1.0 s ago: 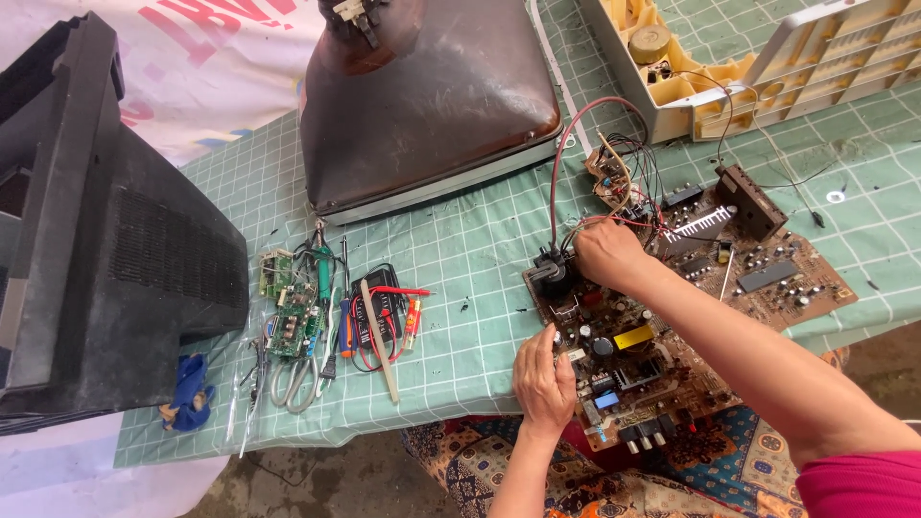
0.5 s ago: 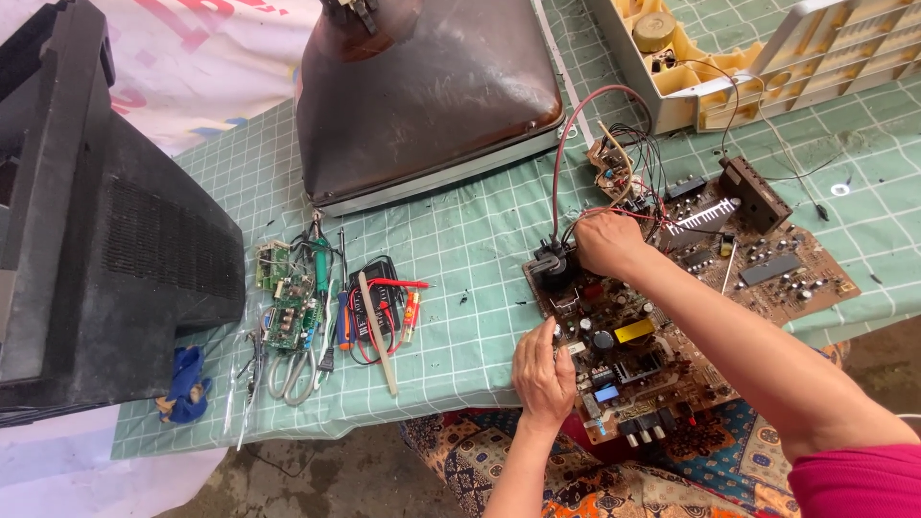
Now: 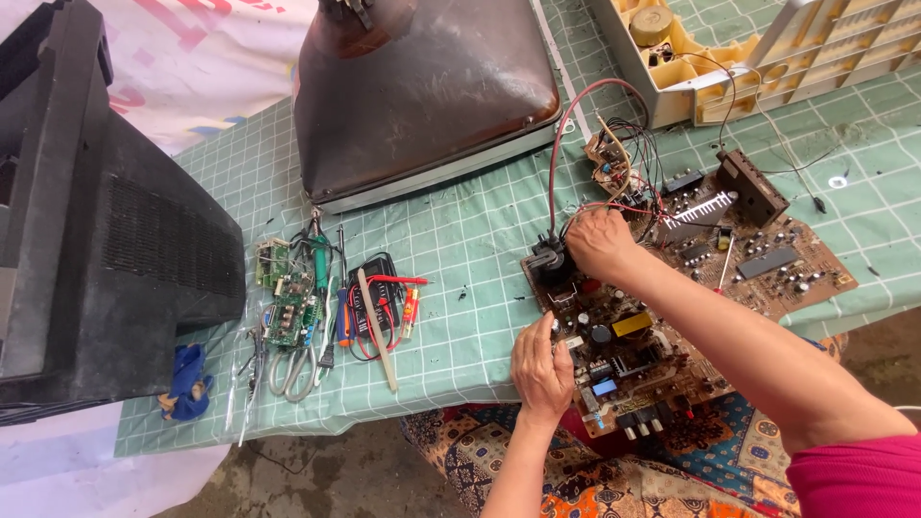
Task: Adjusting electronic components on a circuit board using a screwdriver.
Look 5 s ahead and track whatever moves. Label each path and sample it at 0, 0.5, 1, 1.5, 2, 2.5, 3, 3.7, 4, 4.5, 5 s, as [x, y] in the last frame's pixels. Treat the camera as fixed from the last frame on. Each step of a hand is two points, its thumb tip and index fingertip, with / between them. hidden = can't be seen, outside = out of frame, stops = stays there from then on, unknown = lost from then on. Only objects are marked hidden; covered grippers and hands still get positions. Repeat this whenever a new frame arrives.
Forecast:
right hand: [582, 242]/[587, 236] [581, 237]/[585, 236] [591, 234]/[595, 236] [583, 240]/[588, 244] [586, 242]/[585, 243] [589, 243]/[589, 239] [637, 272]/[629, 290] [645, 315]/[625, 316] [597, 259]/[604, 258] [602, 246]/[603, 254] [597, 241]/[597, 242]

